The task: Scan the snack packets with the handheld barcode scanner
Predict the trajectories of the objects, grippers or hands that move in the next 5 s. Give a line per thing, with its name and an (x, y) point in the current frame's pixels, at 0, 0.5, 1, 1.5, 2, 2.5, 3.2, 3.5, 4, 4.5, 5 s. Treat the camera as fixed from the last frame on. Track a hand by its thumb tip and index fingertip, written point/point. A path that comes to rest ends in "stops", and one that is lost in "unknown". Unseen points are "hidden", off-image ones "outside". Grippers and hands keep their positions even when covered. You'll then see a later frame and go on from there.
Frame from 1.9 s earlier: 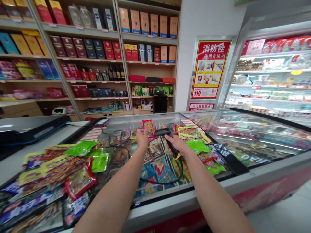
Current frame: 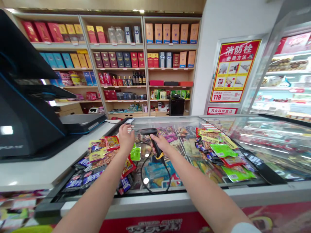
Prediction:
black and yellow barcode scanner: (153, 137) (195, 130) (193, 130) (190, 137) (188, 137) (163, 137) (138, 142) (164, 136) (197, 133) (194, 134) (190, 139)
yellow-topped snack packet: (210, 138) (210, 138) (189, 132) (170, 127) (170, 128) (144, 127) (117, 143) (124, 140) stops
black and purple snack packet: hidden hidden hidden hidden hidden hidden hidden hidden hidden (178, 134) (170, 132)
left hand: (132, 131)/(131, 126) (192, 133)/(191, 138) (183, 130)/(182, 134) (165, 128)/(165, 129) (165, 128)/(166, 129) (138, 128)/(138, 128) (111, 135)/(110, 129) (148, 131)/(149, 127) unknown
right hand: (149, 134)/(151, 140) (194, 126)/(192, 132) (191, 127)/(190, 134) (186, 133)/(188, 138) (185, 134)/(187, 140) (159, 133)/(162, 139) (134, 139)/(136, 144) (161, 134)/(162, 139) (194, 130)/(194, 137) (191, 132)/(192, 138) (187, 137)/(189, 142)

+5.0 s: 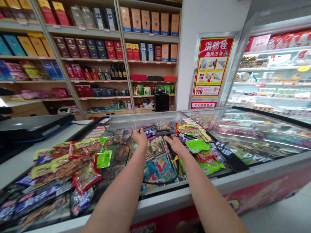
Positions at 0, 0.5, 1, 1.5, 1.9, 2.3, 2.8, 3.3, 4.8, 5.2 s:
black and yellow barcode scanner: (167, 138) (166, 138) (140, 137) (96, 151) (125, 142) (167, 134) (174, 130) (171, 134) (92, 152) (118, 146)
black and purple snack packet: (149, 131) (150, 131) (123, 133) (78, 149) (75, 151) stops
black and purple snack packet: hidden hidden hidden hidden hidden hidden hidden (163, 131) (76, 148) (85, 153)
left hand: (141, 129)/(142, 130) (141, 129)/(142, 130) (112, 131)/(113, 132) (64, 144)/(63, 143) (102, 132)/(102, 128) (162, 135)/(162, 135) (168, 132)/(169, 135) (154, 129)/(154, 130) (52, 151)/(53, 150) (69, 143)/(67, 136)
right hand: (163, 136)/(165, 141) (162, 136)/(165, 142) (136, 135)/(138, 140) (89, 152)/(96, 155) (120, 140)/(123, 145) (164, 131)/(166, 137) (171, 129)/(172, 134) (167, 131)/(169, 136) (84, 153)/(92, 158) (111, 146)/(116, 151)

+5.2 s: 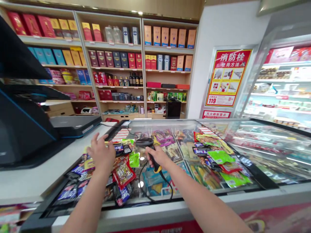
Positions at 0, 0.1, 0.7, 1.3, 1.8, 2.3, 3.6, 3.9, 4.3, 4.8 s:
black and yellow barcode scanner: (149, 148) (163, 146) (206, 147) (191, 139) (191, 143) (186, 144) (148, 145) (183, 137) (194, 137) (196, 138)
black and purple snack packet: hidden hidden (191, 145) (172, 135) (170, 133) (167, 133) (112, 151) stops
left hand: (112, 141)/(110, 135) (135, 139)/(135, 134) (195, 149)/(190, 145) (168, 133)/(168, 134) (165, 132)/(164, 133) (160, 132)/(160, 132) (124, 134)/(122, 130) (171, 140)/(171, 138) (190, 140)/(192, 143) (173, 135)/(174, 137)
right hand: (144, 147)/(147, 152) (160, 144)/(162, 150) (203, 145)/(203, 150) (188, 137)/(189, 141) (188, 143)/(190, 147) (183, 143)/(185, 148) (143, 144)/(146, 148) (180, 135)/(181, 141) (191, 136)/(191, 139) (192, 136)/(194, 142)

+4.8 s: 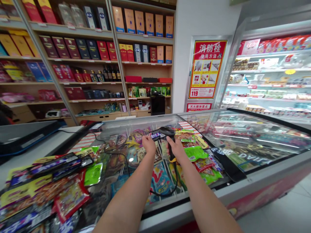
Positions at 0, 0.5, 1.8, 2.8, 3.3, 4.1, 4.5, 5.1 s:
black and yellow barcode scanner: (170, 138) (167, 142) (158, 149) (89, 168) (137, 149) (175, 141) (168, 140) (169, 147)
black and purple snack packet: (156, 136) (151, 133) (137, 141) (51, 164) stops
left hand: (149, 136)/(149, 139) (142, 135)/(142, 138) (127, 142)/(128, 144) (26, 168)/(21, 171) (117, 148)/(116, 147) (175, 144)/(171, 150) (146, 135)/(145, 138) (139, 134)/(139, 136)
right hand: (165, 136)/(168, 142) (163, 142)/(167, 148) (155, 148)/(157, 152) (82, 166)/(87, 171) (131, 146)/(135, 152) (172, 138)/(173, 148) (164, 139)/(167, 144) (165, 147)/(169, 151)

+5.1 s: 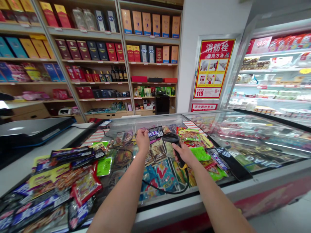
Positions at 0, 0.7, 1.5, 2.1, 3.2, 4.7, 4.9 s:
black and yellow barcode scanner: (174, 144) (174, 145) (125, 149) (92, 159) (186, 139) (170, 147) (170, 146)
black and purple snack packet: (155, 133) (155, 134) (108, 141) (73, 155) stops
green snack packet: (200, 153) (200, 153) (200, 153) (200, 153) (200, 153) (159, 135) (157, 134)
left hand: (146, 131)/(146, 133) (146, 131)/(146, 133) (96, 140)/(97, 142) (57, 152)/(58, 149) (183, 145)/(182, 149) (149, 134)/(149, 135) (146, 133)/(146, 135)
right hand: (170, 144)/(174, 148) (171, 144)/(174, 149) (119, 148)/(125, 151) (84, 159)/(91, 164) (183, 137)/(183, 145) (165, 147)/(170, 151) (166, 145)/(170, 150)

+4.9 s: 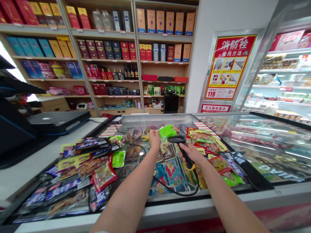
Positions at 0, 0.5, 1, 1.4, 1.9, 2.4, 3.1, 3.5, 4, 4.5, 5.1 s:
black and yellow barcode scanner: (181, 145) (154, 143) (131, 151) (140, 145) (188, 141) (189, 135) (184, 143) (181, 143) (136, 146) (104, 154) (133, 142)
green snack packet: (167, 132) (131, 131) (93, 144) (88, 144) (88, 144) (88, 144) (88, 144) (88, 144) (88, 144) (88, 144) hidden
yellow-topped snack packet: hidden (194, 156) (194, 156) (194, 156) (186, 145) (179, 136) (162, 131) (160, 132) (115, 132) (91, 159) (111, 148)
left hand: (156, 130)/(157, 132) (118, 128)/(118, 130) (78, 140)/(78, 140) (112, 131)/(111, 129) (181, 154)/(181, 152) (171, 137)/(172, 138) (155, 132)/(155, 132) (153, 132)/(154, 132) (107, 134)/(108, 134) (93, 147)/(91, 140) (106, 137)/(104, 133)
right hand: (177, 143)/(181, 149) (150, 142)/(154, 147) (125, 149)/(131, 153) (136, 144)/(141, 149) (184, 139)/(185, 147) (186, 133)/(187, 140) (181, 141)/(184, 147) (177, 141)/(180, 147) (131, 145)/(136, 150) (97, 155)/(106, 160) (127, 141)/(132, 146)

